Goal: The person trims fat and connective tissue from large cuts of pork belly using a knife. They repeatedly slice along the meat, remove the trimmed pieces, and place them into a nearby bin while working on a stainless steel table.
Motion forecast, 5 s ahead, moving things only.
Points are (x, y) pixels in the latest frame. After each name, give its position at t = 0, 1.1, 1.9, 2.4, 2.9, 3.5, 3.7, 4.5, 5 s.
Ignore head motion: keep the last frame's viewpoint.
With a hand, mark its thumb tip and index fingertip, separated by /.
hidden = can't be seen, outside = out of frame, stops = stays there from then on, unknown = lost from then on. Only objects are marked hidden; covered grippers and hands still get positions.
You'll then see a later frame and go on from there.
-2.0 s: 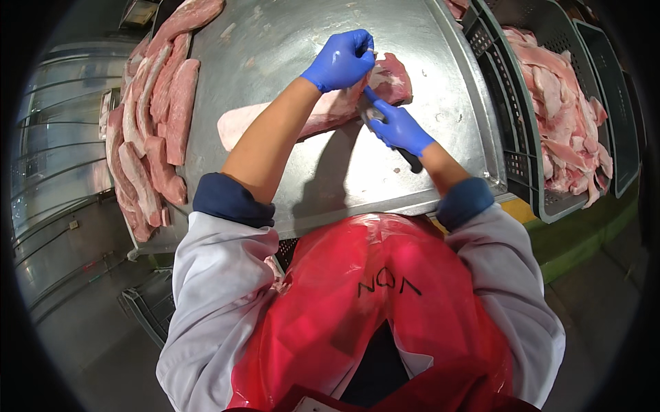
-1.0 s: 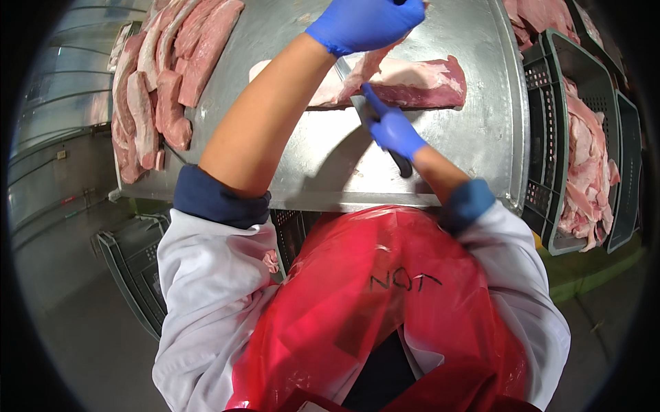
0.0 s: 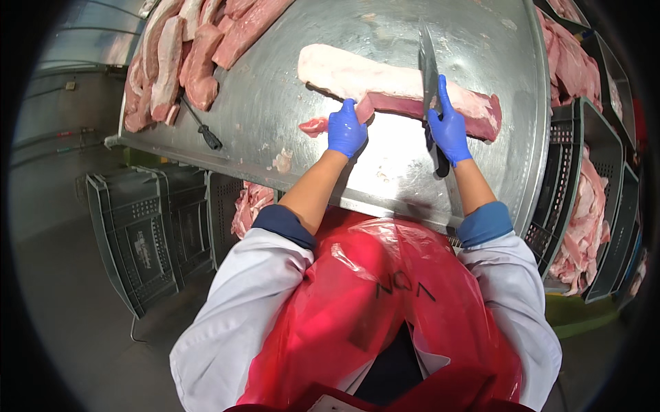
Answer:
black-handled butcher knife: (431, 100) (324, 101) (503, 138) (466, 158) (508, 194) (460, 153) (473, 113) (440, 130) (433, 109)
thin strip of pork trimming: (345, 117) (291, 122) hidden hidden hidden hidden hidden hidden hidden
long strip of pork fat: hidden hidden hidden hidden hidden hidden (475, 94) (463, 77) (461, 71)
left hand: (362, 120)/(354, 105) (340, 90)/(335, 82) (206, 204)/(204, 197) (290, 134)/(293, 118) (453, 115)/(456, 91) (471, 93)/(466, 93) (478, 92)/(472, 91) (479, 63)/(476, 64) (487, 55)/(484, 57)
right hand: (429, 110)/(439, 78) (322, 121)/(328, 109) (493, 147)/(517, 135) (466, 158)/(489, 141) (494, 208)/(519, 189) (458, 160)/(475, 133) (464, 131)/(483, 106) (438, 133)/(455, 107) (428, 119)/(442, 92)

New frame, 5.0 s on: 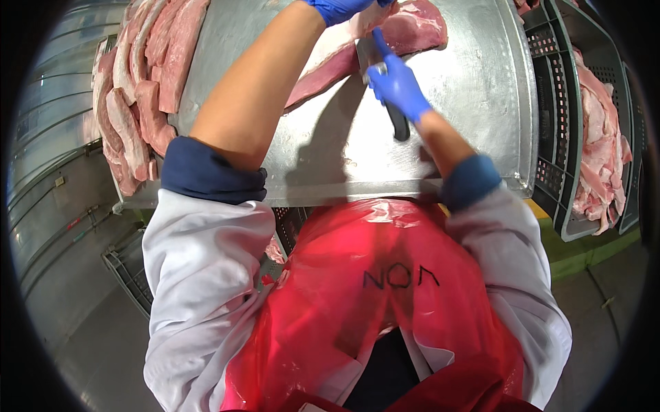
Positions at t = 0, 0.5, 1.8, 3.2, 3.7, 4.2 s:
black-handled butcher knife: (373, 68) (356, 113) (312, 94) (246, 146) (309, 128) (449, 117)
long strip of pork fat: (371, 15) (293, 18) (266, 65) (122, 158) hidden hidden
left hand: outside outside (271, 32)/(273, 14) (65, 116)/(55, 118) unknown
right hand: (370, 82)/(376, 44) (365, 119)/(368, 78) (316, 101)/(311, 64) (249, 140)/(234, 112) (319, 142)/(300, 105) (455, 139)/(460, 98)

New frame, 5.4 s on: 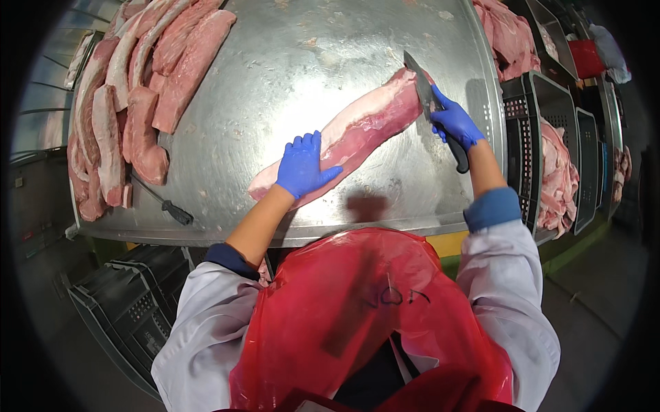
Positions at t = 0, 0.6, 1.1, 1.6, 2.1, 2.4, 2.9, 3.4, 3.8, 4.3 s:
black-handled butcher knife: (431, 108) (454, 117) (429, 139) (402, 109) (409, 142) (408, 144) (371, 117) (365, 149) (354, 169) (315, 150)
long pork cut with fat cap: (343, 141) (366, 133) (331, 130) stops
long strip of pork fat: hidden hidden hidden (379, 86) (368, 78) (358, 75) (352, 67) (325, 68) (303, 75) (278, 85)
left hand: (337, 170)/(316, 135) (409, 92)/(394, 89) (398, 87)/(387, 90) (396, 77)/(385, 75) (385, 65)/(377, 68) (374, 54)/(368, 57) (365, 42)/(361, 46) (324, 30)/(327, 27) (292, 18)/(296, 18) (246, 14)/(245, 16)
right hand: (435, 126)/(434, 95) (452, 126)/(467, 102) (431, 145)/(424, 112) (410, 125)/(402, 94) (414, 147)/(400, 114) (411, 143)/(393, 111) (383, 130)/(365, 97) (369, 151)/(350, 118) (357, 165)/(340, 132) (331, 163)/(312, 132)

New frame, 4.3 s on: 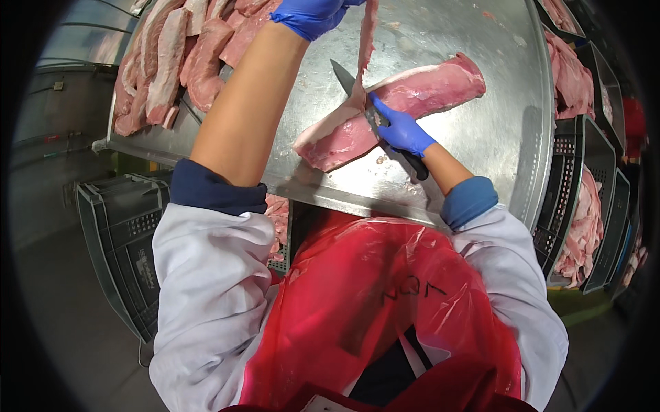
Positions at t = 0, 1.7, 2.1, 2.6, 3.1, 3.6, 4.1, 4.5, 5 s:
black-handled butcher knife: (376, 121) (403, 161) (521, 201) (485, 189) (495, 168) (515, 193) (475, 199) (468, 194) (450, 170)
long strip of pork fat: (366, 43) hidden (403, 129) (397, 148) (381, 182) (410, 168) (384, 188) (391, 186) (406, 156)
small pale pork chunk: hidden hidden hidden hidden (498, 134) (516, 186) stops
right hand: (388, 136)/(378, 103) (407, 173)/(408, 149) (519, 214)/(525, 195) (490, 205)/(490, 184) (500, 177)/(500, 157) (522, 211)/(514, 201) (478, 207)/(476, 185) (479, 211)/(475, 188) (462, 190)/(455, 170)

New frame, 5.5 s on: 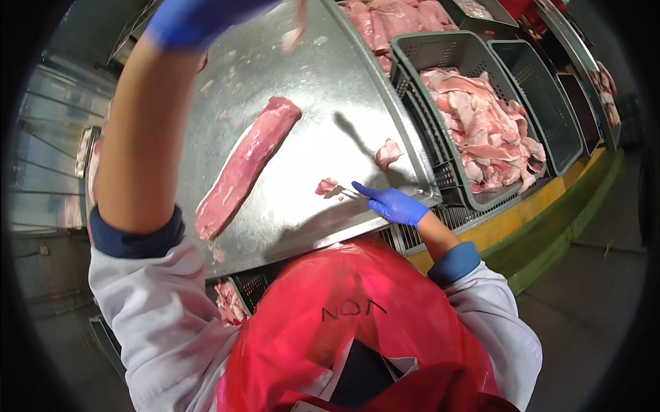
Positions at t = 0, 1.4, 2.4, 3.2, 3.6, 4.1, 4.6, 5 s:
black-handled butcher knife: (366, 199) (296, 152) (259, 246) (218, 238) (268, 244) (244, 250) (262, 160) (286, 121)
long pork cut with fat cap: (245, 165) (245, 165) (245, 165) (245, 165) (245, 165) (245, 165) (245, 165) (248, 180)
small red pork scrap: (327, 187) (322, 155) hidden hidden hidden hidden hidden hidden
small pink pork slice: hidden hidden hidden hidden (220, 256) (222, 260) (208, 316) hidden
left hand: outside (217, 277)/(214, 276) (200, 312)/(193, 310) (217, 244)/(219, 248) (217, 259)/(219, 263) (215, 266)/(215, 269) (213, 317)/(207, 315) (235, 158)/(228, 154)
right hand: (362, 205)/(347, 185) (310, 169)/(308, 167) (272, 244)/(253, 231) (229, 239)/(209, 228) (279, 240)/(256, 235) (259, 249)/(234, 241) (272, 174)/(262, 149) (282, 128)/(289, 102)

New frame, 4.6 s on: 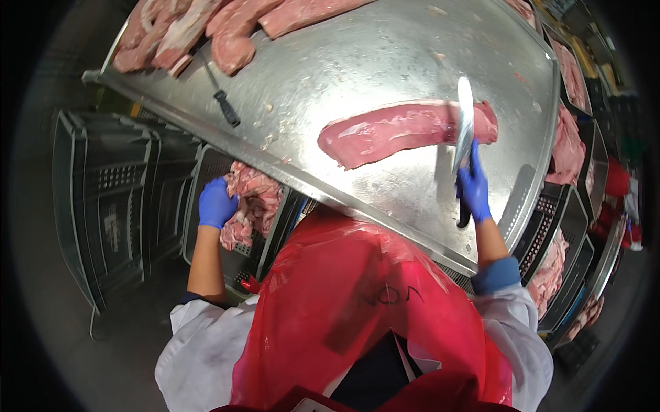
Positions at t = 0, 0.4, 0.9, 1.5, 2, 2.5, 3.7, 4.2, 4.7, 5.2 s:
black-handled butcher knife: (463, 150) (482, 136) (485, 135) (479, 133) (468, 149) (464, 186) (397, 154) (356, 182) (464, 116) (465, 106)
long pork cut with fat cap: (407, 128) (419, 129) (430, 131) (403, 118) stops
strip of pork fat and sinew: hidden hidden hidden hidden (466, 101) (421, 76) (410, 81) (352, 71) (200, 213) hidden
left hand: (239, 192)/(232, 183) (440, 111)/(432, 96) (467, 112)/(461, 108) (477, 115)/(470, 111) (476, 97)/(468, 96) (413, 60)/(419, 53) (432, 47)/(440, 42) outside (160, 224)/(155, 213) (253, 169)/(251, 148)
right hand: (459, 170)/(471, 144) (476, 136)/(497, 130) (478, 139)/(499, 132) (481, 148)/(486, 127) (472, 150)/(474, 127) (470, 198)/(472, 167) (404, 169)/(405, 136) (365, 187)/(359, 151) (458, 124)/(470, 100) (457, 112)/(472, 91)

